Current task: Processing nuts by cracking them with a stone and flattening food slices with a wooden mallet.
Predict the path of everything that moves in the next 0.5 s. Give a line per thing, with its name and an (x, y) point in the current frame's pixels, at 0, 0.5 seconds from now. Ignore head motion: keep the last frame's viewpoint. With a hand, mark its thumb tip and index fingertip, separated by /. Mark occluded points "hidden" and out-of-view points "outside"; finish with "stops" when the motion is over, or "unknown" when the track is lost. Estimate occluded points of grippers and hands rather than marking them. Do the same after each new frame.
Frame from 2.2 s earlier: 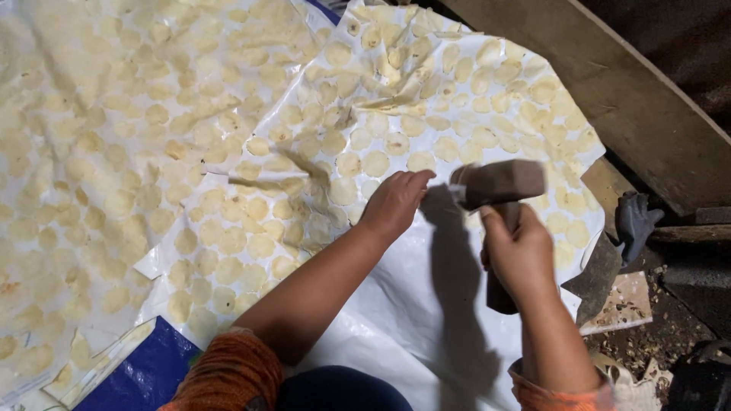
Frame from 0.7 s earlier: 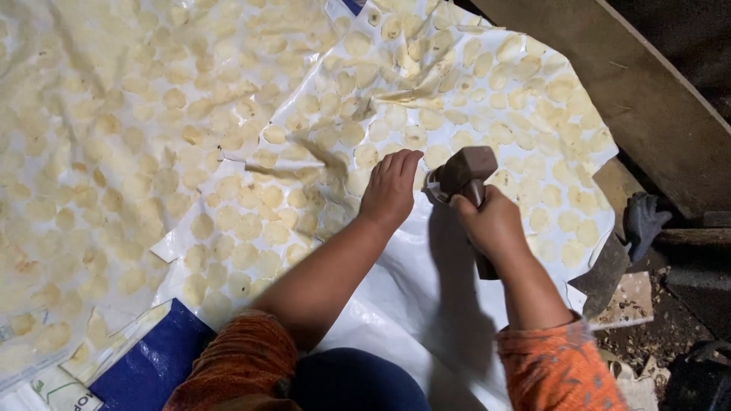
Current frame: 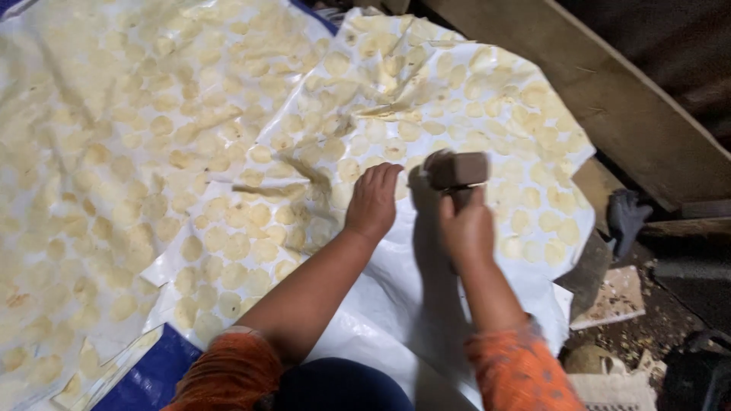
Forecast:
wooden mallet: (459, 186) (496, 315)
white plastic sheet with flattened chips: (394, 211) (413, 228)
left hand: (393, 182)/(402, 168) (428, 215)/(421, 168)
right hand: (446, 201)/(470, 196) (480, 325)/(497, 321)

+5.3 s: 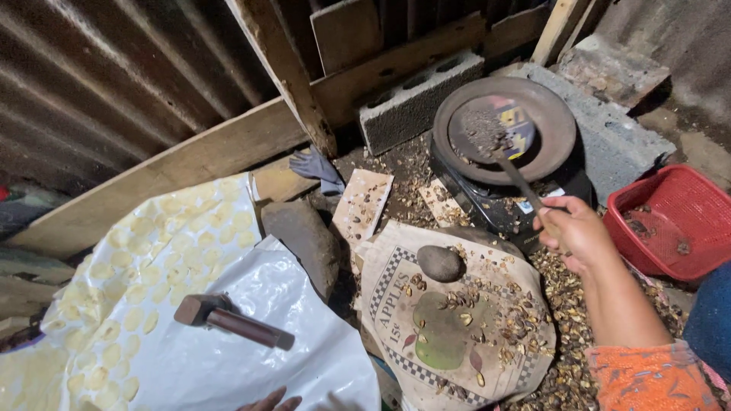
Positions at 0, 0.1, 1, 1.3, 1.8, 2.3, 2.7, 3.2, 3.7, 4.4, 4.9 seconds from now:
perforated metal skimmer with wooden handle: (505, 160) (518, 153) (508, 161) (513, 159) (509, 165) (515, 168) (513, 168) (456, 221) (566, 134) (523, 134) (518, 162)
handful of nuts: (491, 142) (502, 133) (489, 145) (497, 140) (490, 146) (495, 148) (490, 153) (426, 209) hidden hidden hidden
right hand: (547, 210)/(542, 204) (547, 205)/(547, 196) (548, 212)/(547, 205) (549, 212)/(548, 203) (550, 213)/(547, 205) (556, 221)/(554, 210) (564, 227)/(565, 215) (566, 308)/(552, 277) (597, 195)/(602, 177) (554, 204)/(559, 190) (432, 285)/(417, 258)

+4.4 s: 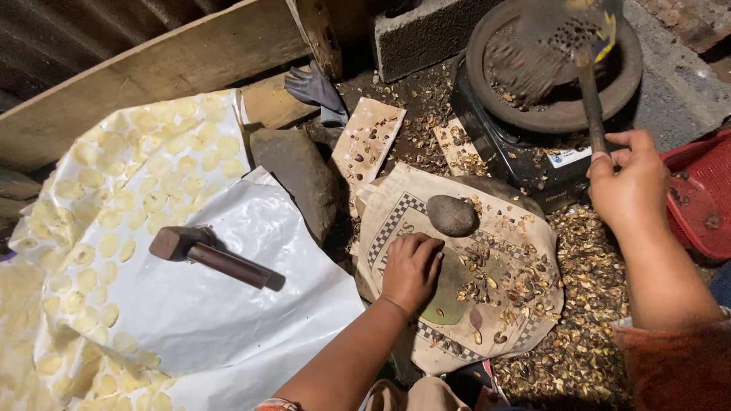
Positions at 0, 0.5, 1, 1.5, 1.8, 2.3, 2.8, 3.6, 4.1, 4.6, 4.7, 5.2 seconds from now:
perforated metal skimmer with wooden handle: (585, 66) (581, 99) stops
round grey stone: (451, 215) (444, 215) (446, 256) (439, 253) (458, 245) (450, 244) (433, 248) (430, 236) (419, 246) (417, 241) (418, 235) (410, 231)
left hand: (440, 254)/(437, 241) (434, 255)/(430, 247) (421, 255)/(421, 244) (420, 252)/(421, 243) (429, 249)/(425, 244) (427, 247)/(418, 241) (407, 255)/(406, 243) (404, 253)/(403, 240) (404, 248)/(401, 234) (399, 248)/(397, 239) (393, 247)/(394, 239) (402, 258)/(386, 227)
right hand: (604, 159)/(615, 143) (442, 237)/(429, 206) (441, 265)/(436, 242) (433, 258)/(429, 235) (450, 250)/(451, 230) (440, 249)/(443, 226) (429, 251)/(422, 230) (423, 239)/(420, 219) (415, 253)/(409, 231) (411, 249)/(404, 227) (411, 243)/(406, 221) (406, 238)/(401, 217)

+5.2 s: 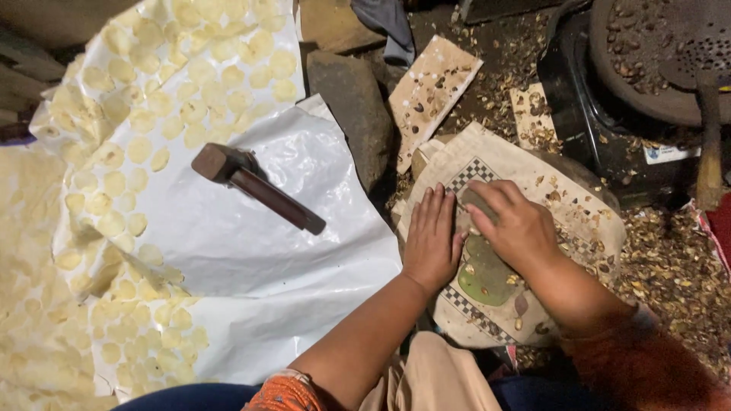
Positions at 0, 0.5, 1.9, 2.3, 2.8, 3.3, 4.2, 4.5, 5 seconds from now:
round grey stone: (480, 202) (498, 211) (566, 231) stops
handful of nuts: (496, 238) (496, 238) (496, 238) (496, 238) (495, 246) (497, 247) (443, 245) (446, 249) (448, 240)
left hand: (463, 229)/(452, 192) (458, 235)/(438, 195) (468, 229)/(467, 227) (462, 225)/(470, 225) (469, 210)/(491, 230) (481, 240)/(490, 242) (447, 213)/(457, 232) (446, 207)/(459, 223) (437, 214)/(454, 215)
right hand: (473, 209)/(472, 185) (488, 216)/(490, 190) (509, 259)/(519, 253) (513, 241)/(514, 243) (520, 256)/(509, 238) (508, 254)/(507, 245) (511, 246)/(506, 237) (501, 253)/(501, 239) (493, 215)/(494, 206)

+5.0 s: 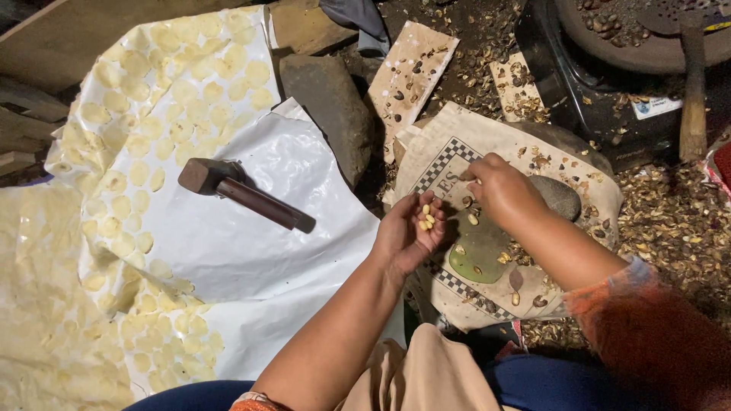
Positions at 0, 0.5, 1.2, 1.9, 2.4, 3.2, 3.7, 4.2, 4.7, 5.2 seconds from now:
wooden mallet: (239, 191) (239, 191) (239, 191) (239, 191) (275, 196) (315, 190) (270, 133) (273, 141) (246, 123) (277, 151)
handful of nuts: (426, 218) (420, 224) (460, 232) (32, 110) hidden hidden hidden hidden hidden hidden
white plastic sheet with flattened chips: (212, 208) (212, 208) (212, 208) (212, 208) (206, 224) stops
left hand: (413, 194)/(429, 193) (415, 206)/(427, 199) (455, 209)/(471, 206) outside/(14, 67) (204, 179)/(192, 166) (248, 199)/(232, 172) (256, 157)/(240, 132) (222, 181)/(218, 174) (243, 162)/(239, 160) (229, 190)/(221, 184)
right hand: (472, 189)/(472, 180) (469, 228)/(473, 220) (471, 227)/(469, 220) (334, 217)/(328, 206) (275, 217)/(283, 190) (308, 212)/(330, 204) (254, 165)/(279, 158) (257, 160)/(289, 142) (230, 147)/(253, 135) (265, 170)/(292, 150)

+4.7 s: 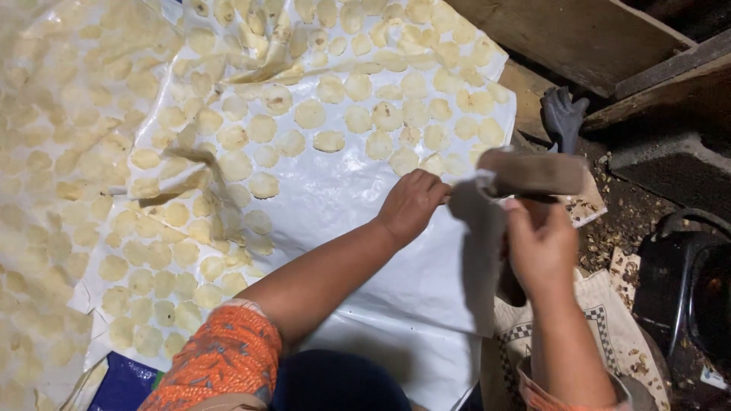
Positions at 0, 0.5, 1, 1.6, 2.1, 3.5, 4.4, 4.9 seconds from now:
wooden mallet: (529, 198) (473, 207) (470, 199) (566, 170) (447, 192) (481, 201) (447, 193) (406, 196)
handful of nuts: hidden hidden hidden (416, 190) hidden hidden (379, 187) (374, 179)
left hand: (450, 197)/(445, 191) (419, 212)/(418, 200) (415, 210)/(415, 201) (417, 192)/(410, 188) (392, 196)/(381, 182) (382, 191)/(373, 188) (378, 188)/(373, 184) (346, 192)/(356, 177)
right hand: (501, 205)/(521, 208) (459, 218)/(484, 216) (451, 209)/(479, 210) (537, 189)/(547, 194) (430, 206)/(454, 214) (447, 211)/(467, 213) (428, 202)/(452, 209) (399, 213)/(422, 207)

